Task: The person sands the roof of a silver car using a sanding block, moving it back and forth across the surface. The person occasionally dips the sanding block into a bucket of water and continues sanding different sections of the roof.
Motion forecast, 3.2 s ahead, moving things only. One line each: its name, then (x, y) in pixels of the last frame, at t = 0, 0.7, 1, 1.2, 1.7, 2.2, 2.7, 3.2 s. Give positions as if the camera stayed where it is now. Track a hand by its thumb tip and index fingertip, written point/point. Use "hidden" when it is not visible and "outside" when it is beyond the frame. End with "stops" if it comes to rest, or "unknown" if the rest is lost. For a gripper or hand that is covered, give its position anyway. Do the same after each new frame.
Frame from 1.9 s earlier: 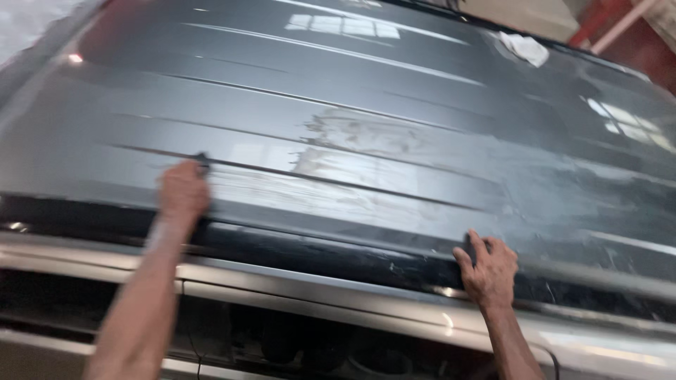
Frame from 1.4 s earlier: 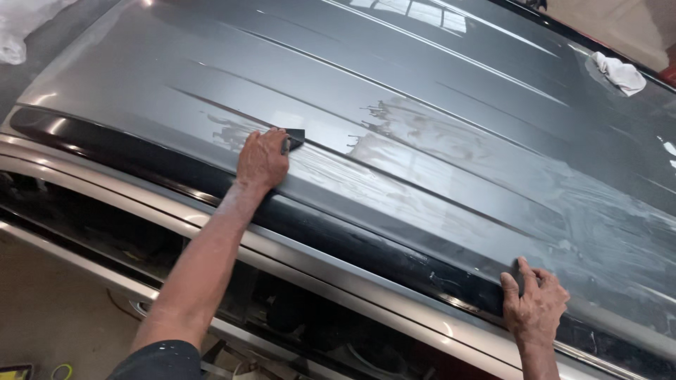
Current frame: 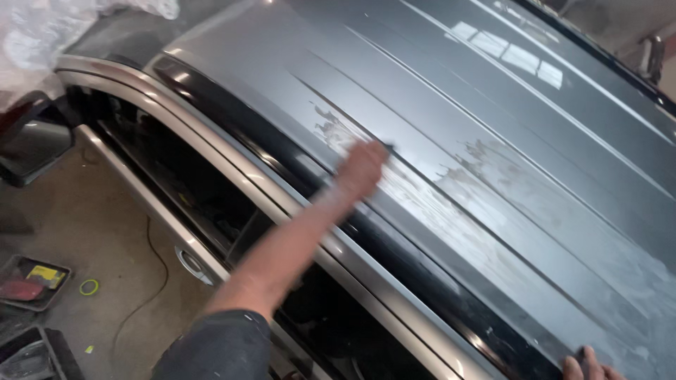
black sanding block: (384, 151) (354, 123) (355, 138) (368, 149) (413, 201) (382, 176) (387, 184) (311, 124)
left hand: (373, 165)/(382, 158) (361, 137)/(360, 134) (350, 149)/(350, 149) (370, 168)/(367, 160) (401, 220)/(401, 196) (381, 188)/(372, 182) (387, 196)/(376, 183) (314, 131)/(315, 131)
right hand: (564, 348)/(580, 338) (569, 378)/(587, 371) (568, 379)/(583, 370) (566, 373)/(583, 368) (564, 363)/(583, 357) (564, 348)/(587, 342) (564, 379)/(567, 360) (554, 357)/(583, 352)

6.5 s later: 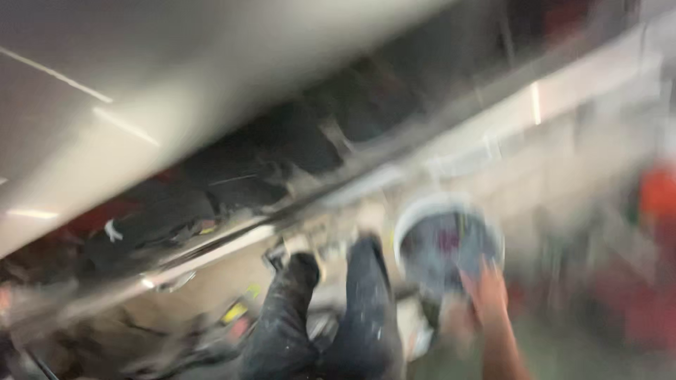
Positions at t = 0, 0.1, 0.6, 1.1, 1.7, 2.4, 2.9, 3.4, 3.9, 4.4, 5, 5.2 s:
left hand: (187, 101)/(165, 101) outside outside outside outside outside outside outside outside outside outside outside
right hand: (451, 256)/(477, 232) (456, 181)/(481, 166) unknown

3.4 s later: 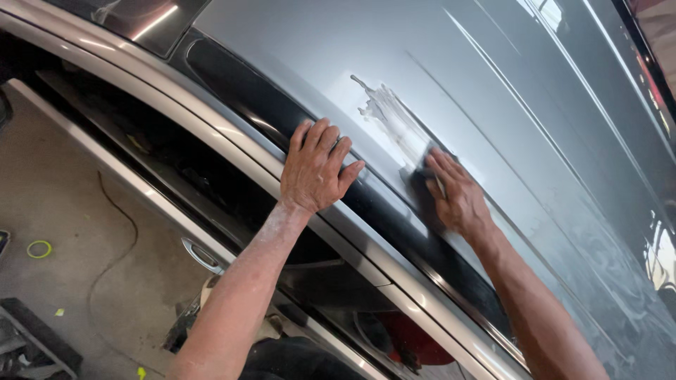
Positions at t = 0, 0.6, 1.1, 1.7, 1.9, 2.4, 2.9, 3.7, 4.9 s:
black sanding block: (430, 169) (491, 230) (476, 231) (435, 197) (379, 138) (357, 103) (371, 101) (468, 216) (553, 313)
left hand: (363, 164)/(346, 141) (359, 163)/(341, 143) (358, 162)/(339, 144) (355, 159)/(342, 141) (352, 156)/(340, 140) (353, 158)/(341, 142) (353, 159)/(340, 141) (343, 160)/(329, 151) unknown
right hand: (427, 180)/(426, 152) (476, 233)/(480, 209) (461, 243)/(463, 211) (430, 218)/(421, 185) (388, 174)/(380, 145) (361, 130)/(358, 102) (373, 124)/(373, 99) (460, 229)/(473, 206) (542, 306)/(551, 296)

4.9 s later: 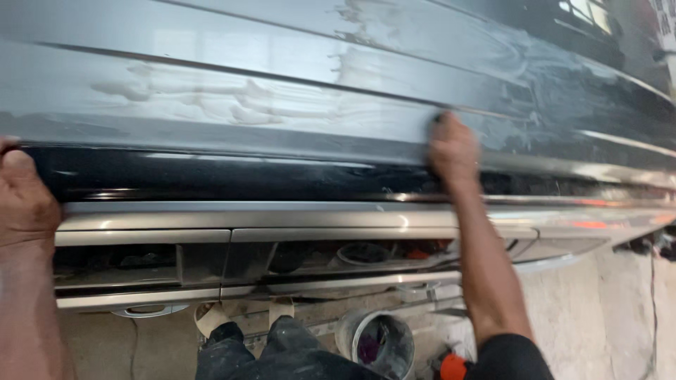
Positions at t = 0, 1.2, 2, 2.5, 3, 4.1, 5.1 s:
black sanding block: (440, 125) (337, 75) (254, 56) (309, 48) (381, 70) (365, 59) (382, 57)
right hand: (428, 126)/(431, 111) (309, 94)/(311, 52) (251, 58)/(251, 32) (296, 54)/(302, 16) (363, 66)/(369, 48) (347, 55)/(349, 39) (358, 53)/(367, 33)

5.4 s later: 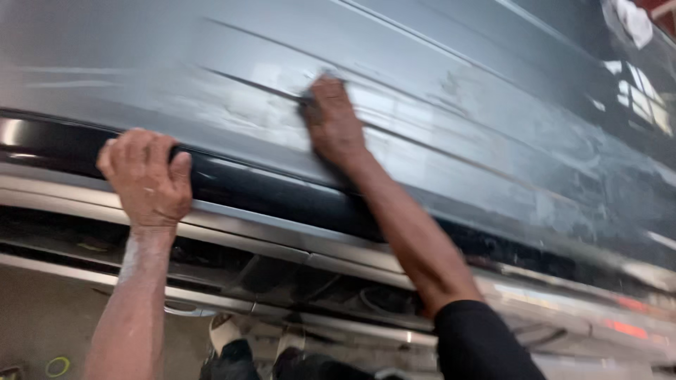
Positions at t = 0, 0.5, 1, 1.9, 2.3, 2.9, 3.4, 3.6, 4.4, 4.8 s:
black sanding block: (318, 97) (328, 88) (333, 82) (358, 88) (327, 86) (278, 78) (329, 73) (235, 39) (254, 47) (305, 83)
left hand: (185, 150)/(172, 146) (195, 150)/(176, 140) (201, 148)/(180, 135) (203, 150)/(184, 138) (207, 149)/(185, 137) (213, 146)/(190, 135) stops
right hand: (316, 107)/(325, 79) (322, 101)/(322, 78) (325, 87)/(325, 64) (344, 97)/(341, 70) (315, 99)/(309, 70) (267, 91)/(257, 64) (312, 91)/(318, 52) (234, 62)/(239, 34) (251, 64)/(249, 33) (293, 102)/(287, 62)

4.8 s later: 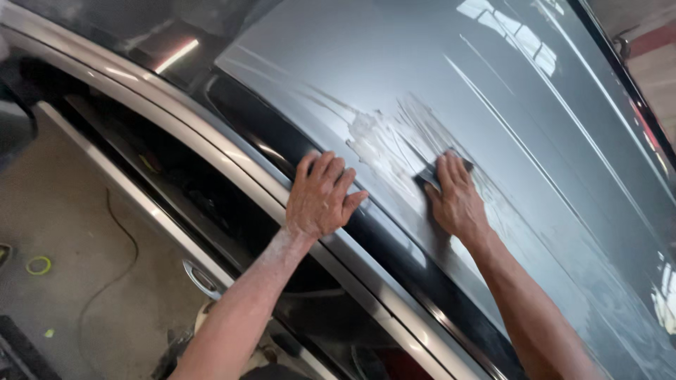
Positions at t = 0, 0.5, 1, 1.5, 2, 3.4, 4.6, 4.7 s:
black sanding block: (443, 172) (411, 149) (422, 187) (476, 244) (504, 224) (393, 139) (464, 197) (447, 174)
left hand: (367, 192)/(349, 172) (368, 192)/(352, 173) (366, 192)/(350, 173) (364, 192)/(348, 174) (365, 193)/(347, 176) (370, 195)/(353, 177) (352, 192)/(335, 180) (350, 190)/(335, 180)
right hand: (424, 180)/(437, 149) (398, 160)/(405, 132) (411, 198)/(420, 174) (458, 248)/(466, 225) (484, 221)/(506, 203) (383, 137)/(388, 112) (459, 197)/(471, 186) (437, 187)/(446, 176)

